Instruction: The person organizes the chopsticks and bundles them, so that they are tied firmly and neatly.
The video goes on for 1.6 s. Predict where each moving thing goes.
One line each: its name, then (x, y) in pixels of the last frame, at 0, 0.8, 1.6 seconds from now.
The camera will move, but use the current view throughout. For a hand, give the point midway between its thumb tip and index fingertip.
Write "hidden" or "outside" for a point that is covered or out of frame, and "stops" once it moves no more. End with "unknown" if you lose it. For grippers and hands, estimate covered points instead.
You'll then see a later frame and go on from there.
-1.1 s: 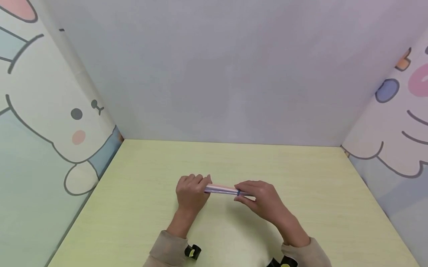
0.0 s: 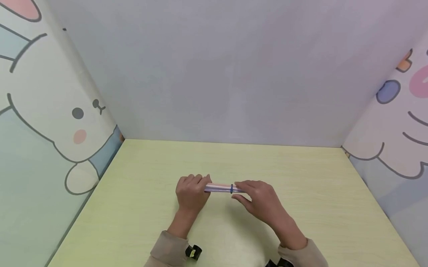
blue elastic band: (232, 189) (232, 189) (222, 185)

